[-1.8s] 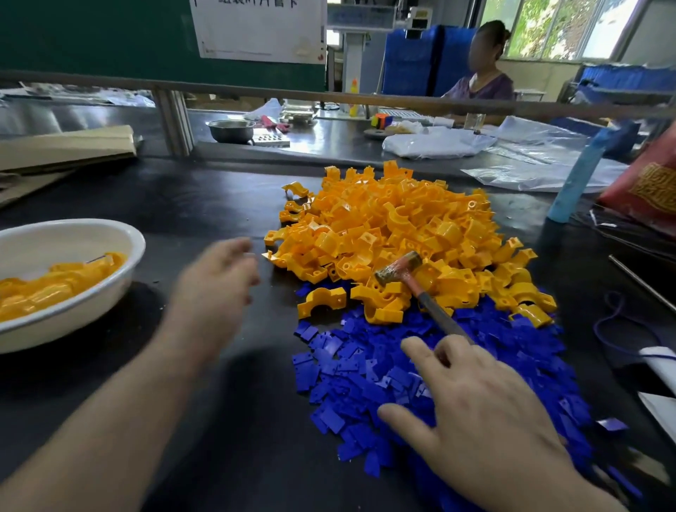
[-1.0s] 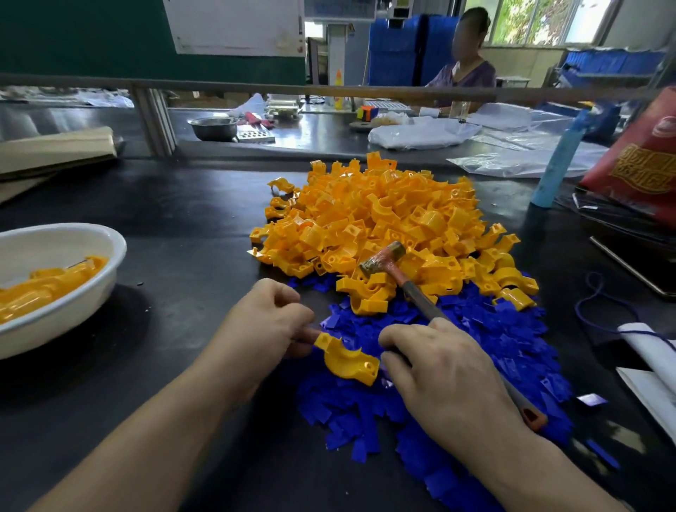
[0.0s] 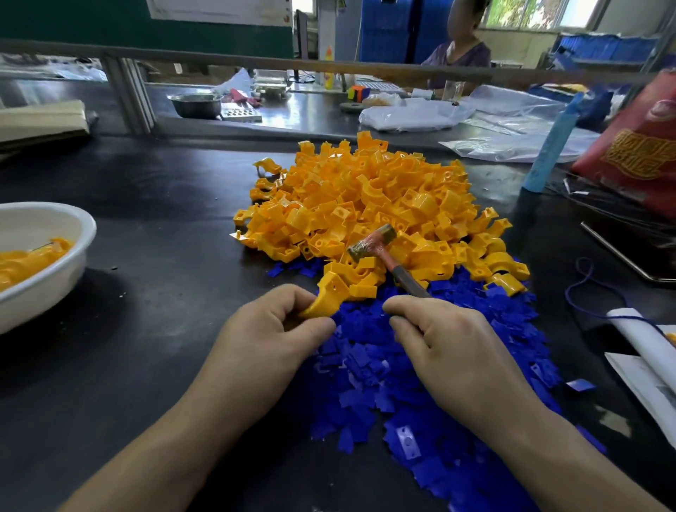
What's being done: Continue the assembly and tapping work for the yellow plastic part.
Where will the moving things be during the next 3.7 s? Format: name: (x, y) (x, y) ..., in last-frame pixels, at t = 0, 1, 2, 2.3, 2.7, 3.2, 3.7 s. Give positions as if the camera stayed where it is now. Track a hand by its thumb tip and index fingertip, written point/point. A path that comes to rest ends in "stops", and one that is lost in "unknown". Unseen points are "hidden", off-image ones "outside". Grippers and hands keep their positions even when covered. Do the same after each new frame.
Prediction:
hammer with grey and orange handle: (417, 291) (417, 291) (417, 291) (417, 291) (427, 306) (394, 279) (324, 340)
yellow plastic pipe clamp: (325, 298) (368, 325) (357, 364) (291, 323) (230, 320) stops
small blue plastic label: hidden (374, 300) (360, 329) (304, 295) (240, 310) (250, 310) (250, 312)
left hand: (335, 319)/(334, 310) (370, 339)/(371, 337) (348, 325)/(366, 324) (296, 282)/(303, 296) (235, 289)/(235, 301) (255, 325)/(243, 296) (254, 325)/(241, 304)
right hand: (389, 316)/(375, 309) (385, 303)/(381, 304) (371, 327)/(352, 321) (395, 304)/(386, 278) (430, 319)/(433, 293) (401, 299)/(374, 306) (330, 361)/(304, 309)

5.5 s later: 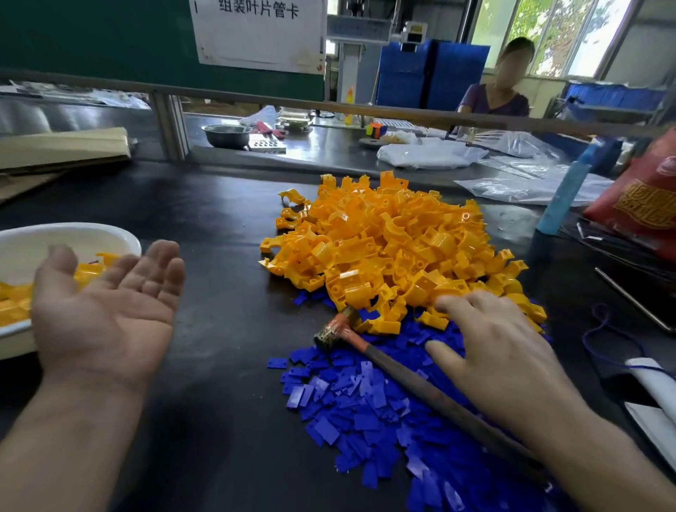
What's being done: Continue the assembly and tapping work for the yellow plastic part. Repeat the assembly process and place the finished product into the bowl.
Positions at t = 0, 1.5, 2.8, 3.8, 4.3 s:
yellow plastic pipe clamp: hidden (381, 341) (345, 320) (364, 369) (378, 392)
small blue plastic label: hidden hidden (407, 367) (417, 333) (394, 348)
left hand: (93, 258)/(130, 253) (394, 370)/(369, 304) (358, 336)/(351, 287) (390, 374)/(376, 335) (414, 380)/(387, 345)
right hand: (421, 338)/(424, 292) (397, 360)/(387, 329) (398, 379)/(376, 335) (415, 336)/(407, 316) (402, 349)/(391, 328)

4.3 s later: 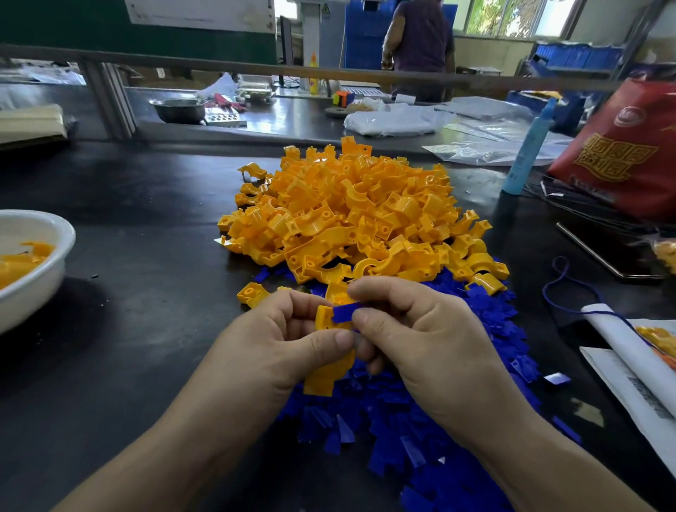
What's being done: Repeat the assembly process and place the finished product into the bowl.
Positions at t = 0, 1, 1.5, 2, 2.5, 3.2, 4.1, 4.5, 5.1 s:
hammer with grey and orange handle: hidden hidden hidden hidden (377, 355) (306, 369) (270, 368) (406, 290) (379, 297)
yellow plastic pipe clamp: (330, 359) (337, 356) (337, 361) (333, 362) (199, 370) (212, 346) (212, 343) (168, 285) hidden
small blue plastic label: (346, 312) (343, 319) (342, 318) (341, 321) (225, 345) (225, 337) (223, 335) hidden hidden
left hand: (363, 343)/(340, 311) (330, 319)/(346, 310) (329, 322)/(346, 314) (333, 317)/(343, 314) (221, 323)/(227, 341) (228, 342)/(202, 294) (229, 337)/(209, 326) (173, 274)/(182, 303) (154, 230)/(168, 224)
right hand: (355, 313)/(341, 293) (351, 325)/(333, 303) (352, 322)/(335, 302) (341, 324)/(331, 308) (384, 351)/(387, 304) (339, 375)/(331, 375) (305, 364)/(304, 354) (415, 319)/(418, 290) (366, 345)/(376, 308)

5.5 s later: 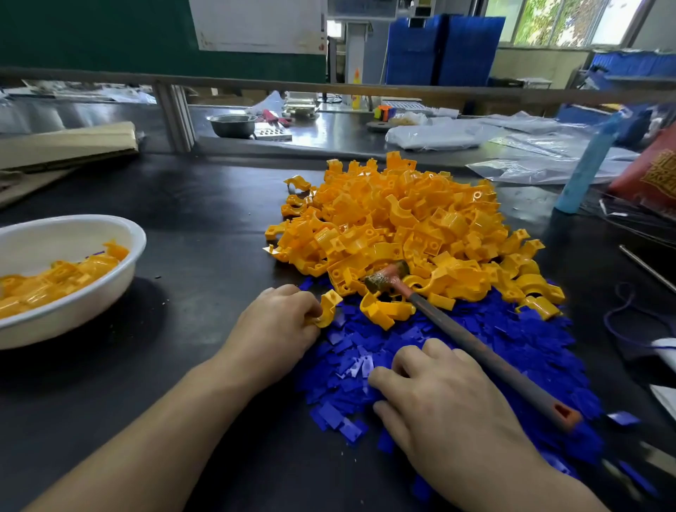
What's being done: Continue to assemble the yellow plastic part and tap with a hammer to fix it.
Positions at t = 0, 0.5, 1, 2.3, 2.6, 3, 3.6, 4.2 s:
yellow plastic pipe clamp: (324, 311) (351, 319) (344, 349) (379, 367) (369, 366) (373, 377) stops
left hand: (321, 320)/(324, 306) (336, 298)/(355, 292) (353, 317)/(351, 310) (383, 345)/(388, 334) (384, 343)/(377, 331) (392, 360)/(390, 336) (375, 333)/(388, 336) (373, 331)/(385, 334)
right hand: (362, 393)/(362, 357) (398, 345)/(385, 343) (388, 333)/(373, 320) (388, 338)/(380, 330) (401, 329)/(379, 322) (386, 353)/(363, 347) (389, 344)/(393, 337) (388, 337)/(374, 329)

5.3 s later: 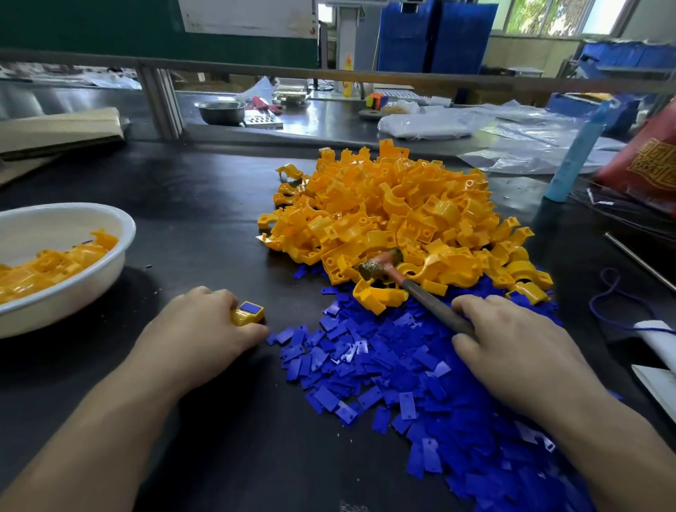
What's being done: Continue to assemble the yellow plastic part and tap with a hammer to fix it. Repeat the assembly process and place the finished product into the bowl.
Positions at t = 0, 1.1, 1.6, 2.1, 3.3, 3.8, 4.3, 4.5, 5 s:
hammer with grey and orange handle: (444, 314) (352, 380) (346, 353) (452, 297) (477, 320) stops
yellow plastic pipe clamp: (244, 316) (274, 328) (274, 327) (236, 264) (70, 253) stops
yellow plastic pipe clamp: (372, 298) (372, 298) (372, 298) (372, 298) (364, 288) (360, 339) (326, 332) (330, 342) (350, 345)
small blue plastic label: (250, 308) hidden (286, 323) hidden hidden hidden hidden hidden hidden
left hand: (267, 321)/(239, 314) (289, 337)/(269, 323) (289, 337)/(267, 323) (253, 255)/(239, 273) (297, 341)/(308, 336) (390, 346)/(394, 291) (335, 313)/(333, 302) (342, 320)/(343, 309) (360, 324)/(357, 313)
right hand: (446, 320)/(440, 301) (362, 385)/(346, 320) (355, 352)/(341, 314) (450, 321)/(456, 278) (366, 306)/(364, 290) (375, 329)/(348, 311) (378, 359)/(379, 343) (388, 340)/(392, 345) (398, 316)/(390, 307)

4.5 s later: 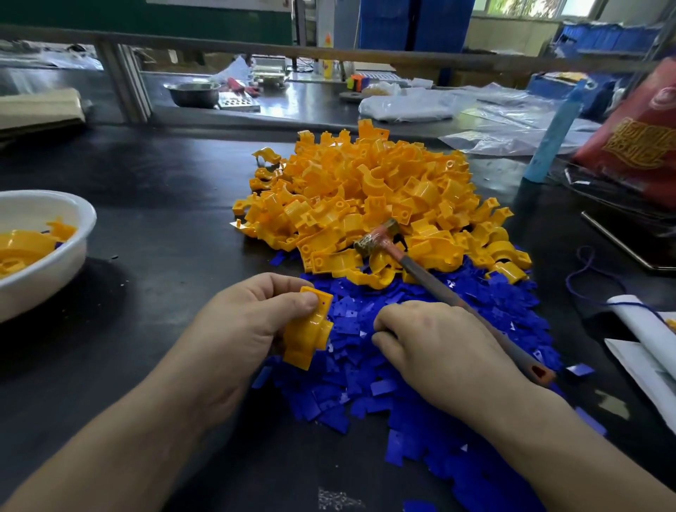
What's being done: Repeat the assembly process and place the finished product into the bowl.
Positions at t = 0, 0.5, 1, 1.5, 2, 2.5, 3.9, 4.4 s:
hammer with grey and orange handle: (452, 299) (452, 299) (452, 299) (452, 299) (452, 299) (452, 299) (433, 290) (404, 269)
yellow plastic pipe clamp: (306, 329) (324, 331) (339, 332) (342, 338) (343, 339) (339, 340) (246, 325) (239, 311)
small blue plastic label: hidden hidden (361, 300) (356, 302) (356, 303) (351, 303) (260, 312) (259, 305)
left hand: (316, 306)/(319, 295) (334, 309)/(333, 298) (349, 325)/(341, 296) (344, 311)/(349, 298) (341, 304)/(351, 290) (338, 303)/(350, 294) (254, 284)/(257, 306) (259, 318)/(244, 294)
right hand: (366, 325)/(370, 330) (374, 300)/(366, 291) (365, 303)/(361, 281) (354, 306)/(354, 296) (354, 311)/(352, 297) (350, 308)/(349, 299) (422, 302)/(430, 267) (404, 269)/(383, 263)

